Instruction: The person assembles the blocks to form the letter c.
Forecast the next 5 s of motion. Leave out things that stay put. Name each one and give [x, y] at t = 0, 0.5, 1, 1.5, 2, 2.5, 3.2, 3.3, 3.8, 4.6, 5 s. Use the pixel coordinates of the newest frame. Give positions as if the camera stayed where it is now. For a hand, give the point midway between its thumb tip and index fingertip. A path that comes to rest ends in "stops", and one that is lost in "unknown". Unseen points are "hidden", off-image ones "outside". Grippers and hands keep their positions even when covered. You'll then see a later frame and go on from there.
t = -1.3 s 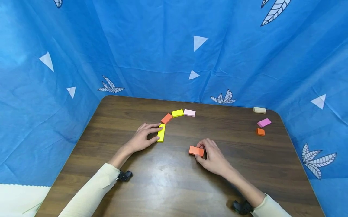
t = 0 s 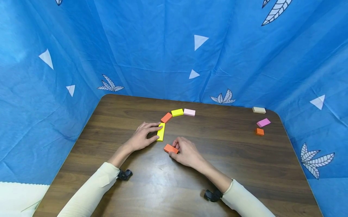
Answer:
long salmon-orange block: [171, 149] [166, 148] [163, 147] stops
right hand: [171, 152] [164, 151] [162, 150] [161, 150] [161, 149] [176, 142] [214, 129] [220, 127] [241, 120] [262, 113] [264, 111]

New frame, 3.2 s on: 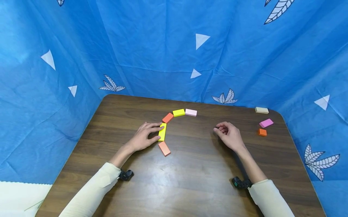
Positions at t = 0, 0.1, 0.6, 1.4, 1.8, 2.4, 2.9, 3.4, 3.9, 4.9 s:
cream block: [262, 110] [262, 110] [262, 110] [262, 110] [260, 109] [258, 112] [258, 113] [257, 114] [258, 118] [252, 124]
right hand: [216, 129] [221, 127] [243, 120] [265, 113] [267, 111] [266, 115] [265, 115] [264, 116] [265, 119] [259, 127]

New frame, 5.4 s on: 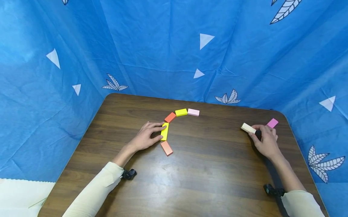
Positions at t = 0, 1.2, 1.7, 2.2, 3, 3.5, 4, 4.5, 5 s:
cream block: [249, 128] [227, 140] [214, 145] [203, 151] [188, 157] [182, 157] [179, 158] stops
right hand: [253, 131] [230, 144] [217, 149] [206, 156] [190, 161] [184, 162] [181, 163] stops

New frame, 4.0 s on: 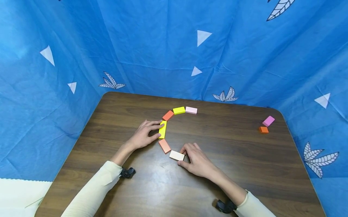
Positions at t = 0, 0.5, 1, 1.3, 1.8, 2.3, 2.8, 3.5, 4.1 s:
right hand: [179, 161] [178, 162] [177, 162] [180, 159] [203, 147] [237, 133] [258, 127] [275, 120] [273, 122]

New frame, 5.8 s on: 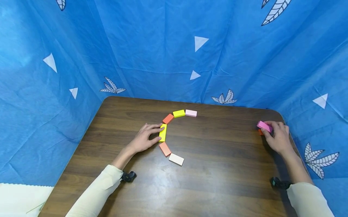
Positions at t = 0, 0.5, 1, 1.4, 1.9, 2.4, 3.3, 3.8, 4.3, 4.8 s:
bright pink block: [264, 127] [255, 131] [242, 136] [234, 139] [223, 146] [211, 153] [193, 164] stops
right hand: [267, 127] [256, 132] [243, 137] [234, 141] [222, 148] [209, 156] [191, 168] [189, 167] [189, 166] [194, 165]

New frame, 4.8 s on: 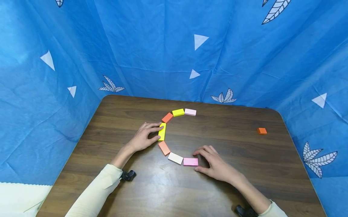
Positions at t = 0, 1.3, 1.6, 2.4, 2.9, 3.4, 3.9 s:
small orange block: [262, 131] [262, 131] [262, 131] [262, 131] [261, 134] [253, 138] [242, 141]
right hand: [194, 164] [263, 134] [267, 131] [265, 132] [264, 135] [256, 138] [244, 142]

